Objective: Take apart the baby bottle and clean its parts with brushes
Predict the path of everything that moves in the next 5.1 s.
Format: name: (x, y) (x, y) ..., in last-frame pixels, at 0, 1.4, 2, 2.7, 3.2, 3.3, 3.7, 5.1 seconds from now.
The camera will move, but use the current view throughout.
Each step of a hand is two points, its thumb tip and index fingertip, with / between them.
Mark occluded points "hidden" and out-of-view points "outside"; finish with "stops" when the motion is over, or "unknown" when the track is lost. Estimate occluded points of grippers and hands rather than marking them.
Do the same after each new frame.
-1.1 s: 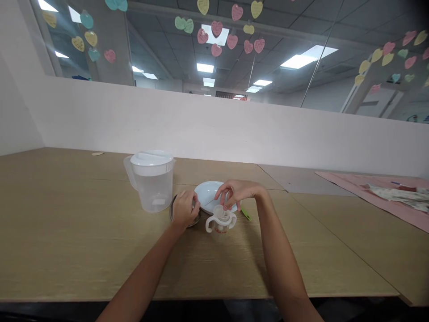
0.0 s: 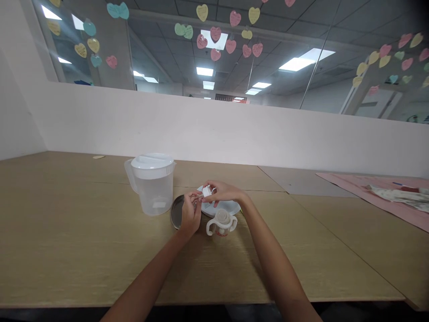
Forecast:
white screw collar ring: (206, 191) (199, 198) (202, 207) (208, 202) (218, 195) (229, 194) (219, 218) (225, 216)
clear silicone nipple: hidden (199, 199) (202, 206) (205, 200) (218, 190) (226, 190) (220, 216) (225, 208)
left hand: (200, 200)/(198, 196) (200, 205)/(199, 210) (202, 207)/(199, 208) (204, 208)/(205, 201) (205, 205)/(205, 191) (209, 208)/(208, 193) (226, 228)/(223, 203) (226, 227)/(223, 213)
right hand: (203, 204)/(202, 192) (198, 209)/(197, 197) (205, 217)/(197, 205) (207, 211)/(197, 198) (212, 204)/(218, 189) (222, 202)/(231, 189) (216, 226)/(221, 213) (233, 215)/(223, 206)

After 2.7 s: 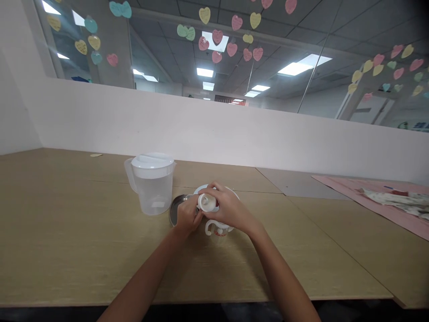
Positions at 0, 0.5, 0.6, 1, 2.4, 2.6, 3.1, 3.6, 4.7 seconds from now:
white screw collar ring: (207, 202) (218, 196) (228, 195) (219, 218) (223, 216) stops
clear silicone nipple: (205, 200) (218, 191) (225, 190) (219, 216) (224, 209) stops
left hand: (203, 208)/(204, 201) (204, 205)/(205, 192) (208, 208)/(208, 194) (224, 228)/(222, 203) (224, 227)/(221, 214) (225, 228)/(220, 214) (222, 227)/(220, 210) (225, 228)/(220, 213) (224, 228)/(218, 213)
right hand: (207, 211)/(197, 198) (212, 204)/(218, 190) (221, 202)/(231, 190) (215, 226)/(220, 213) (232, 215)/(222, 207) (232, 215)/(223, 208) (222, 218)/(222, 207) (228, 216)/(223, 208) (224, 215)/(216, 211)

